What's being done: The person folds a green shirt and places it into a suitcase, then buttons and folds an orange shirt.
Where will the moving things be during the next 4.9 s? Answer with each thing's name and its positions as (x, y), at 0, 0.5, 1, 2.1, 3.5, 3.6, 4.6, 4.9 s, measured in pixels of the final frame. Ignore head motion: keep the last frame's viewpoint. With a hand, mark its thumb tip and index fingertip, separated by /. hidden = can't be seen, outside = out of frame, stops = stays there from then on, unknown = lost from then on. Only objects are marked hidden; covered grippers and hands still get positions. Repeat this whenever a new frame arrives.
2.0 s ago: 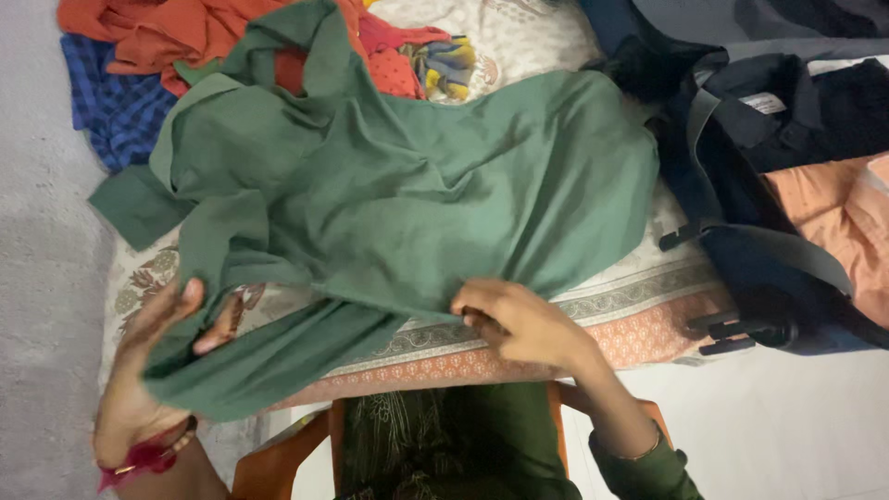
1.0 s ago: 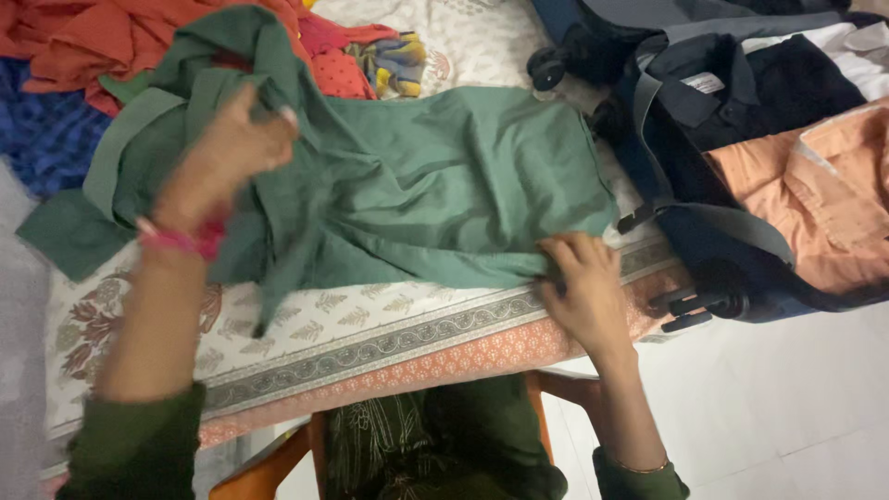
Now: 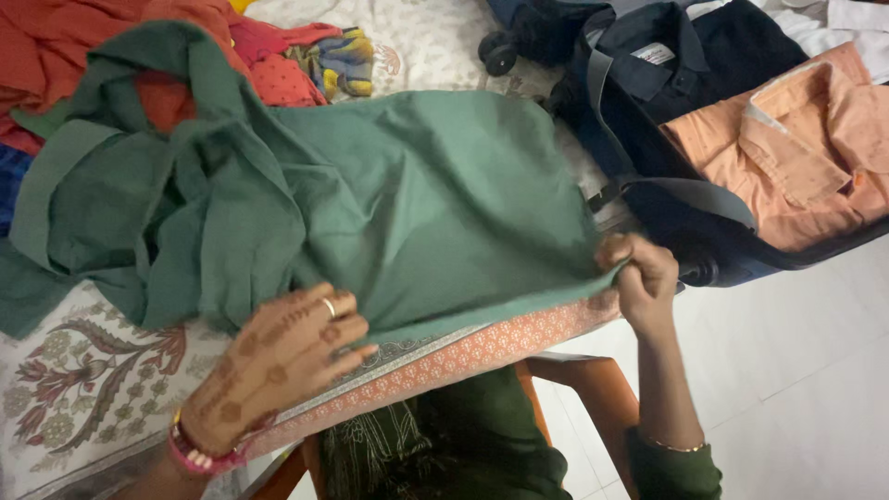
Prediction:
sage green long-sleeved shirt: (320, 219) (330, 223) (324, 222) (318, 233) (337, 228) (336, 230) (325, 233) (324, 230)
left hand: (360, 355)/(364, 329) (353, 324)/(337, 318) (366, 306)/(366, 280) (436, 146)/(418, 101) (437, 162)/(414, 113) (438, 161)/(413, 112) (384, 130)/(377, 125) (398, 148)/(380, 115)
right hand: (628, 269)/(614, 269) (593, 244)/(589, 247) (590, 220)/(591, 209) (505, 128)/(490, 107) (509, 136)/(503, 133) (511, 145)/(515, 139) (495, 105)/(488, 94) (481, 114)/(479, 105)

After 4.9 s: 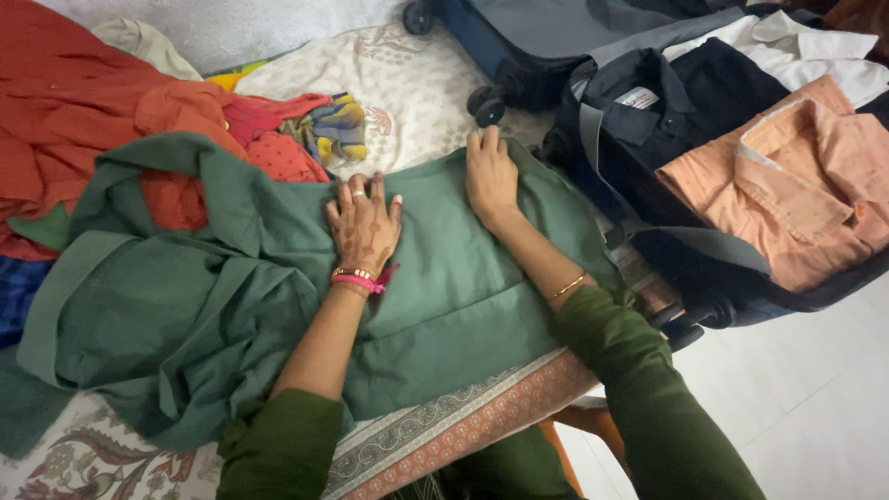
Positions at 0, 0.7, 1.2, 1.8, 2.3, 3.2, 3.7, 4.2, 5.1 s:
sage green long-sleeved shirt: (331, 292) (322, 285) (327, 317) (327, 306) (322, 310) (324, 319) (347, 314) (342, 295) (296, 301)
left hand: (397, 199)/(375, 169) (331, 189)/(324, 173) (355, 270)/(354, 256) (428, 261)/(427, 219) (427, 266)/(425, 224) (166, 256)/(118, 227) (82, 316)/(65, 327) (16, 331)/(8, 354) outside
right hand: (478, 154)/(475, 146) (486, 147)/(479, 130) (541, 216)/(529, 213) (464, 240)/(477, 199) (513, 221)/(530, 184) (358, 271)/(345, 237) (162, 194)/(108, 136) (202, 9)/(222, 7) (191, 314)/(145, 304)

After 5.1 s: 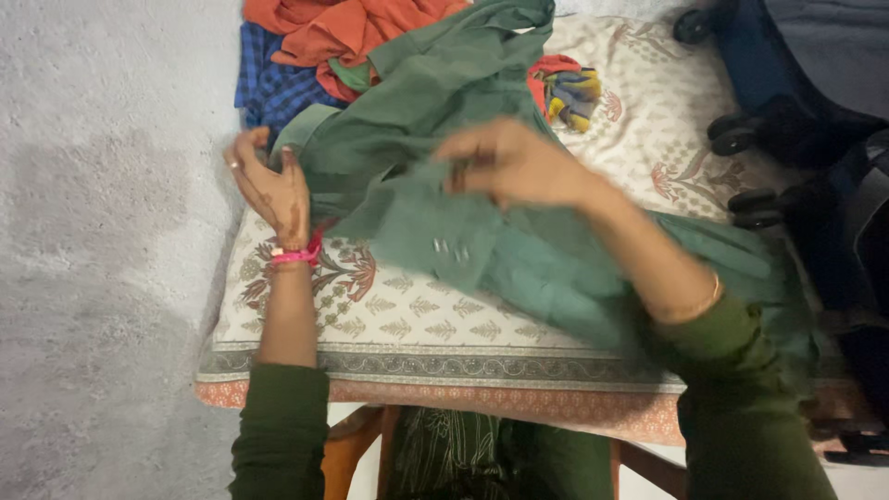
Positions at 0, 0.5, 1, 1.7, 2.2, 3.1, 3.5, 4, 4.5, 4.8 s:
sage green long-sleeved shirt: (507, 222) (524, 245) (527, 245) (518, 248) (531, 250) (519, 233) (516, 232) (517, 238) (516, 240) (520, 250)
left hand: (288, 144)/(277, 140) (374, 217)/(360, 202) (306, 197)/(301, 197) (316, 185)/(305, 161) (381, 189)/(351, 177) (456, 250)/(463, 199) (454, 253)/(457, 194) (448, 240)/(455, 196) (417, 205)/(410, 189) (419, 209)/(414, 185)

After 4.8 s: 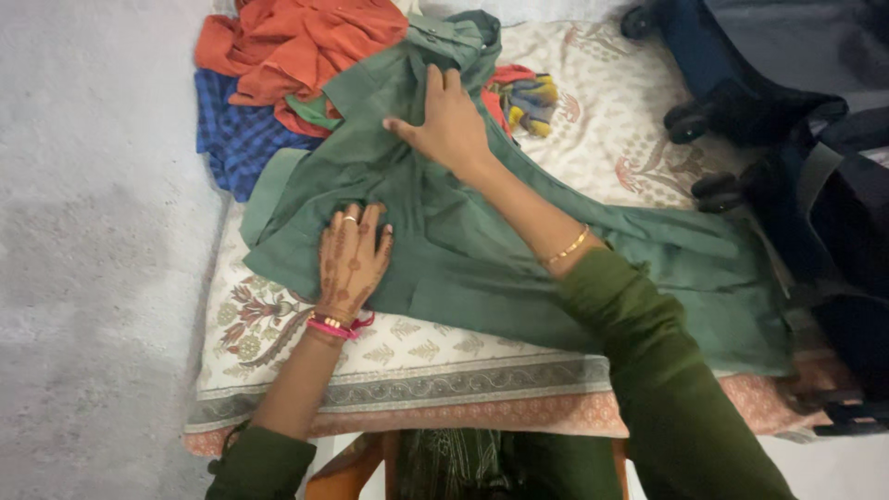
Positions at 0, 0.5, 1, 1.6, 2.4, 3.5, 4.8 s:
left hand: (387, 230)/(379, 208) (385, 227)/(376, 205) (387, 226)/(378, 206) (386, 225)/(378, 208) (388, 231)/(380, 211) (391, 265)/(381, 225) (293, 296)/(345, 250)
right hand: (398, 122)/(437, 77) (545, 67)/(516, 57) (667, 47)/(609, 46) (556, 143)/(577, 119) (658, 141)/(658, 148) (837, 286)/(797, 268) (689, 377)/(667, 322)

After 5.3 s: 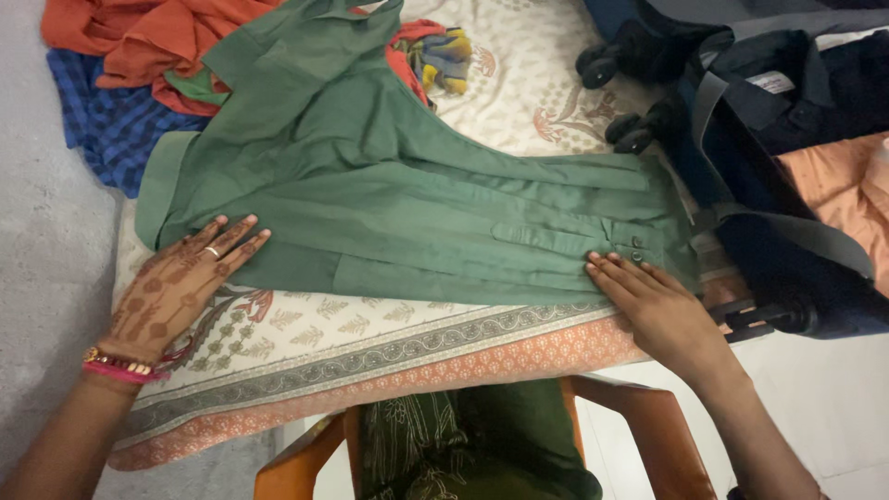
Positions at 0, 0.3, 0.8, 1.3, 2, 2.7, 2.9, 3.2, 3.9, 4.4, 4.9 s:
sage green long-sleeved shirt: (410, 215) (405, 215) (402, 273) (390, 265) (379, 273) (386, 276) (386, 283) (395, 285) (396, 278) (395, 282) (404, 281)
left hand: (217, 274)/(262, 228) (195, 284)/(256, 239) (177, 393)/(245, 324) (398, 292)/(416, 238) (394, 304)/(410, 248) (354, 215)/(361, 178) (337, 205)/(341, 175) (337, 196)/(329, 148) (306, 182)/(315, 183) (300, 181)/(315, 181) (252, 175)/(279, 176)
right hand: (619, 312)/(589, 265) (624, 306)/(597, 273) (662, 357)/(614, 327) (487, 318)/(473, 261) (495, 327)/(498, 264) (480, 275)/(472, 232) (431, 225)/(425, 198) (365, 140)/(366, 123) (363, 44)/(356, 47) (361, 7)/outside (345, 369)/(323, 363)

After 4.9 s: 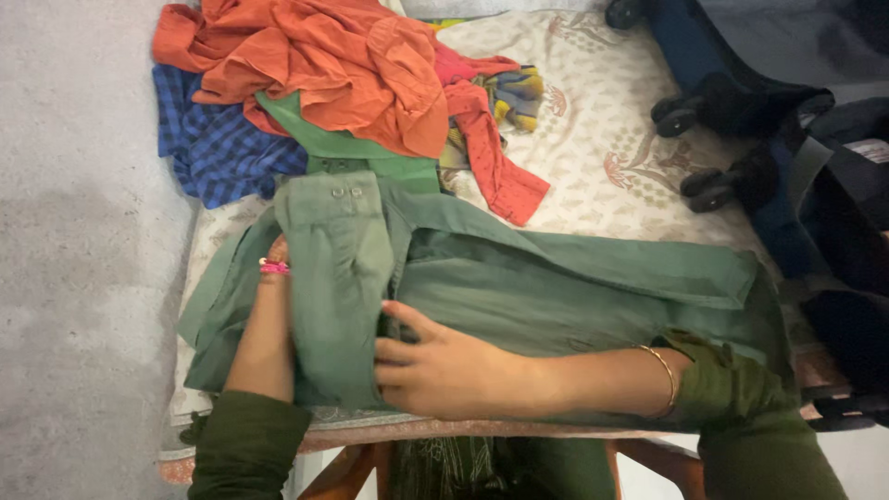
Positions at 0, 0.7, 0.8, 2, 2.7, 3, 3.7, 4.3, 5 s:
sage green long-sleeved shirt: (479, 312) (467, 313) (468, 311) (468, 318) (469, 318) (476, 322) (481, 321) (487, 331) (478, 317)
left hand: (337, 190)/(361, 193) (289, 180)/(326, 186) (284, 181)/(322, 186) (396, 208)/(401, 190) (397, 221)/(399, 197) (366, 245)/(373, 236) (319, 246)/(335, 243) (336, 267)/(353, 271) (325, 244)/(320, 242)
right hand: (423, 400)/(402, 392) (545, 282)/(524, 231) (566, 286)/(525, 248) (618, 247)/(635, 235) (674, 252)/(693, 221) (658, 294)/(673, 256) (356, 393)/(351, 326) (730, 246)/(740, 219) (765, 259)/(759, 250)

